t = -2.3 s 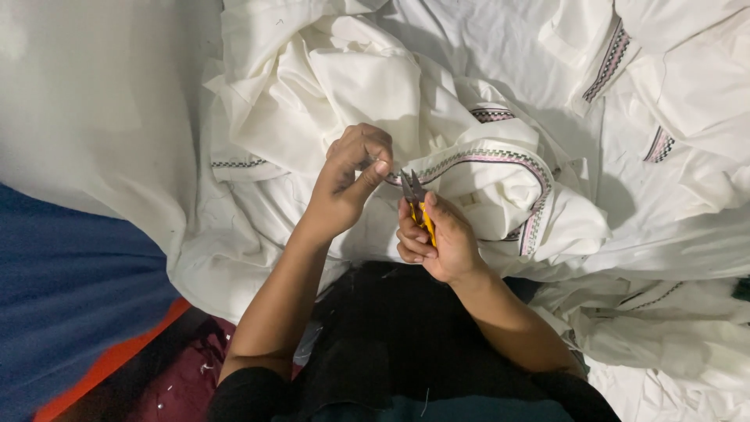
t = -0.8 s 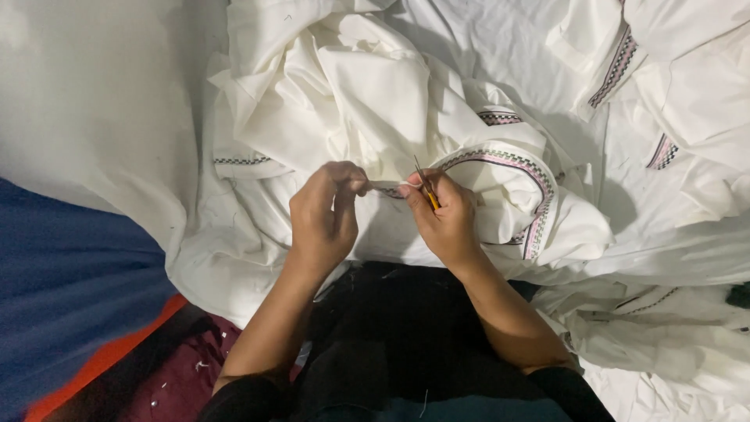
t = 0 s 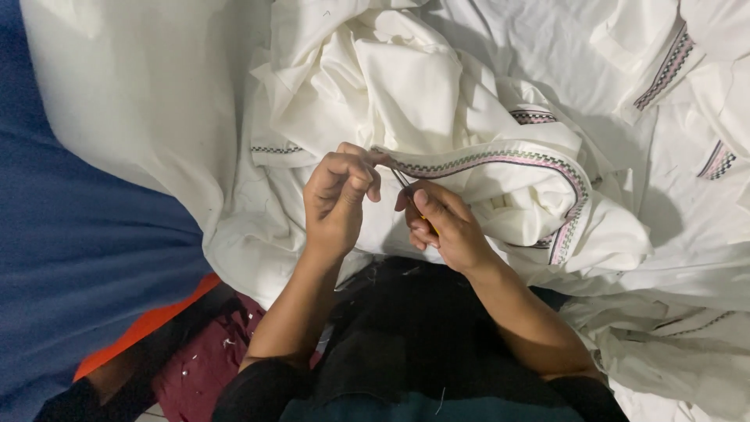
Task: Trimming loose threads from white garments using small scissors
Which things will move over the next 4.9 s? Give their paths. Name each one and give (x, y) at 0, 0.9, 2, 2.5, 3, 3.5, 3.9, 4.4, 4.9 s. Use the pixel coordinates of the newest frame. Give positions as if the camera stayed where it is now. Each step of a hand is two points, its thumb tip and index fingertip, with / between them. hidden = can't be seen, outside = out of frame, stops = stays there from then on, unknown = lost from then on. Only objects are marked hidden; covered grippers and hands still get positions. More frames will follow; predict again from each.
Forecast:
yellow-handled thread snips: (412, 197) (408, 187) (421, 202) (442, 188) (476, 180) (466, 182) (471, 186) (462, 193) (476, 189)
left hand: (361, 174)/(371, 181) (354, 178)/(360, 184) (385, 152)/(385, 153) (410, 179)/(409, 178) (392, 192)/(385, 196) (428, 198)/(418, 172) (423, 189)/(429, 178) (429, 181)/(427, 178) (364, 160)/(368, 165)
right hand: (421, 191)/(396, 203) (410, 177)/(393, 197) (421, 207)/(409, 209) (417, 187)/(426, 181) (455, 180)/(456, 180) (447, 186)/(447, 181) (455, 186)/(453, 180) (443, 191)/(443, 185) (455, 187)/(452, 181)

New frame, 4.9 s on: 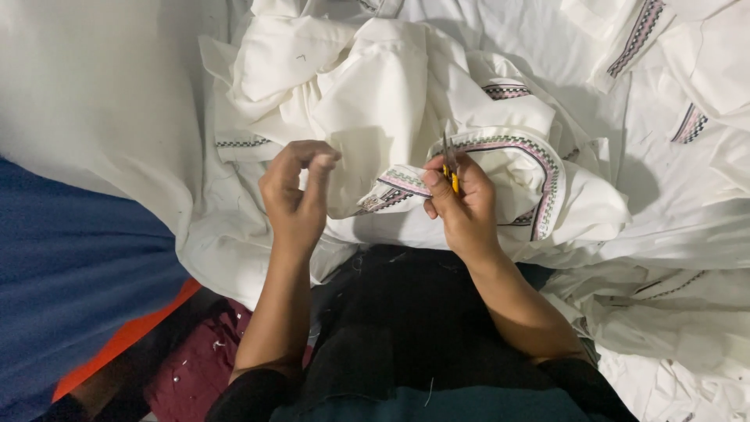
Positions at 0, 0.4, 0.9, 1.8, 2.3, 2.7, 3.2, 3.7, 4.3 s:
yellow-handled thread snips: (452, 171) (461, 172) (471, 177) (441, 204) (415, 197) (412, 196) (411, 197) (409, 195) (403, 205)
white garment with embroidered trim: (404, 129) (403, 130) (404, 135) (403, 139) (396, 143) (394, 144) (394, 145) (394, 143) (394, 137)
left hand: (331, 150)/(336, 155) (370, 167)/(367, 177) (362, 171)/(363, 179) (393, 179)/(397, 171) (382, 181)/(394, 197) (376, 181)/(386, 201) (380, 186)/(390, 207) (378, 187)/(389, 202) (372, 177)/(393, 183)
right hand: (430, 171)/(428, 164) (440, 173)/(437, 166) (448, 178)/(446, 172) (438, 218)/(443, 189) (406, 219)/(426, 188) (402, 223)/(424, 189) (402, 223)/(424, 190) (403, 220)/(421, 190) (395, 226)/(414, 201)

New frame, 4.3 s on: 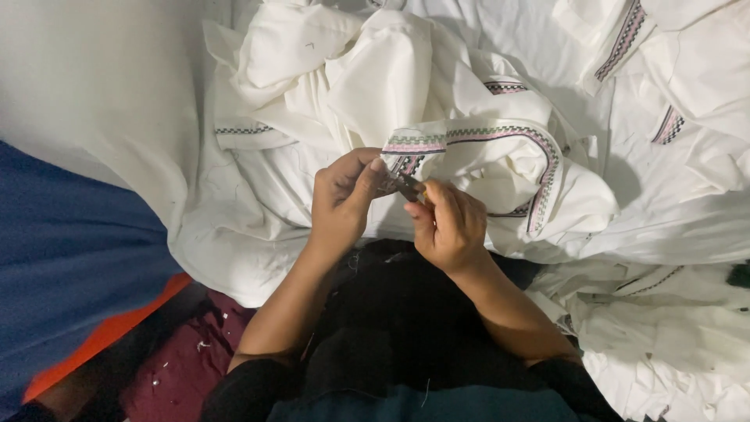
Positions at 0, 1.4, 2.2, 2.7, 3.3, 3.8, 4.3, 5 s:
yellow-handled thread snips: (411, 188) (418, 174) (449, 164) (466, 152) (469, 148) (481, 153) (402, 187) (398, 192)
white garment with embroidered trim: (405, 120) (419, 118) (420, 114) (416, 116) (413, 118) stops
left hand: (383, 159)/(402, 166) (397, 161)/(411, 160) (392, 171)/(398, 141) (402, 179)/(398, 165) (393, 160)/(393, 158) (365, 153)/(373, 156) stops
right hand: (404, 208)/(421, 185) (411, 191)/(427, 168) (447, 177)/(449, 161) (436, 144)/(444, 143) (443, 148)/(446, 147) (466, 164)/(468, 140) (414, 185)/(390, 194) (404, 179)/(378, 200)

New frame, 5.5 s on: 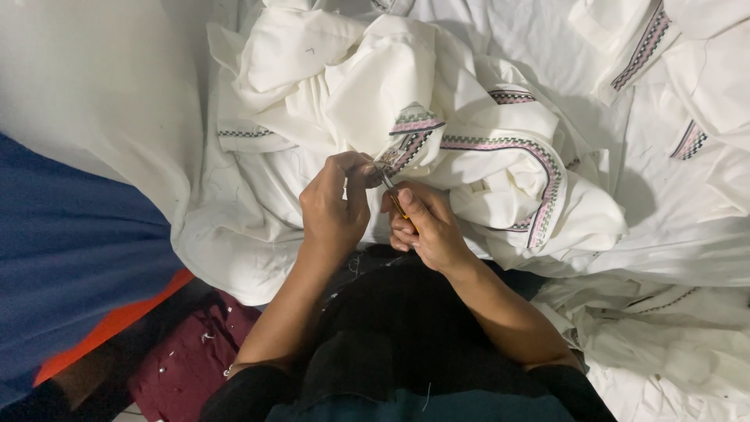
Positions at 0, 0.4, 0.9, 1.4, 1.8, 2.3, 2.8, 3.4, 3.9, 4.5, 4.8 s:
yellow-handled thread snips: (397, 202) (397, 199) (405, 198) (396, 194) (397, 190) (395, 189) (395, 203) (386, 201) (380, 204) (379, 212) (411, 214)
left hand: (366, 163)/(366, 166) (367, 163)/(370, 168) (367, 156)/(369, 164) (372, 154)/(372, 160) (372, 155)/(373, 161) (373, 154)/(371, 159) (354, 149)/(360, 156) (356, 157)/(362, 164) (337, 166)/(348, 172) (328, 203)/(338, 208) (324, 254)/(333, 264)
right hand: (404, 190)/(377, 207) (407, 190)/(380, 206) (415, 186)/(388, 206) (405, 183)/(379, 202) (404, 176)/(380, 197) (400, 175)/(382, 197) (404, 190)/(383, 211) (392, 183)/(381, 209) (384, 191)/(370, 213) (385, 198)/(368, 218) (421, 206)/(397, 214)

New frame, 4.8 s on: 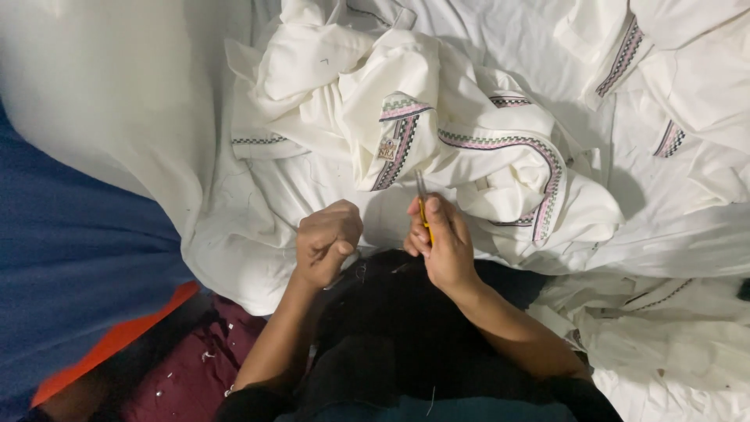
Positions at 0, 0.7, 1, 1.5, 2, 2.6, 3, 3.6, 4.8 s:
yellow-handled thread snips: (424, 209) (446, 204) (456, 202) (427, 167) (438, 148) (491, 110) (482, 115) (476, 128) (446, 113)
white garment with embroidered trim: (415, 128) (418, 137) (416, 140) (409, 141) (407, 138) (413, 109) (416, 103) stops
left hand: (351, 239)/(355, 254) (379, 145)/(387, 142) (399, 149)/(401, 151) (404, 157)/(405, 161) (421, 139)/(422, 146) (432, 96)/(434, 103) (437, 92)/(437, 99) (440, 122)/(438, 102) (418, 99)/(419, 79)
right hand: (434, 199)/(410, 210) (449, 203)/(433, 202) (429, 197)/(442, 185) (425, 161)/(424, 156) (432, 140)/(436, 140) (465, 102)/(467, 100) (465, 99)/(463, 103) (460, 107)/(460, 110) (440, 126)/(453, 108)

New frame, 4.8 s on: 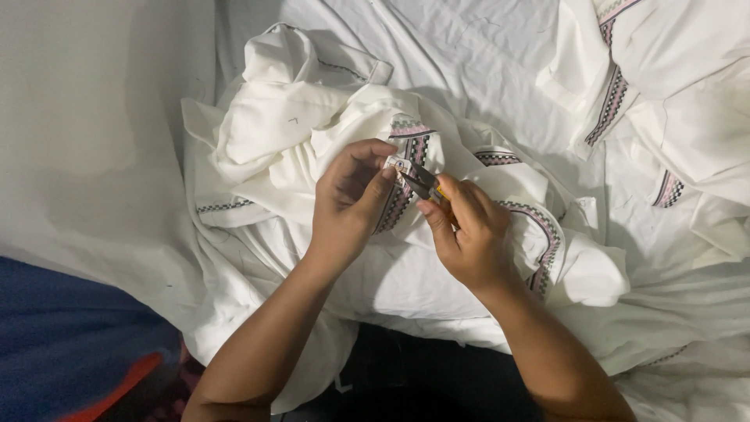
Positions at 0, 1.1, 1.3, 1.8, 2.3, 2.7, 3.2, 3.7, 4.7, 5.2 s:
yellow-handled thread snips: (427, 184) (427, 186) (425, 187) (427, 188) (454, 186) (441, 178) (473, 171) (480, 173) (482, 176) (454, 196)
left hand: (394, 170)/(394, 148) (398, 176)/(397, 156) (398, 177)/(397, 157) (400, 179)/(398, 158) (405, 179)/(396, 152) (411, 180)/(408, 178) (400, 179)/(402, 179) (318, 148)/(319, 146) (412, 180)/(405, 185) (412, 190)/(401, 179)
right hand: (420, 199)/(434, 178) (424, 198)/(436, 179) (422, 197)/(434, 178) (424, 197)/(433, 182) (443, 187)/(443, 179) (419, 172)/(421, 170) (452, 171)/(451, 175) (454, 173)/(455, 187) (458, 173)/(459, 190) (428, 192)/(429, 203)

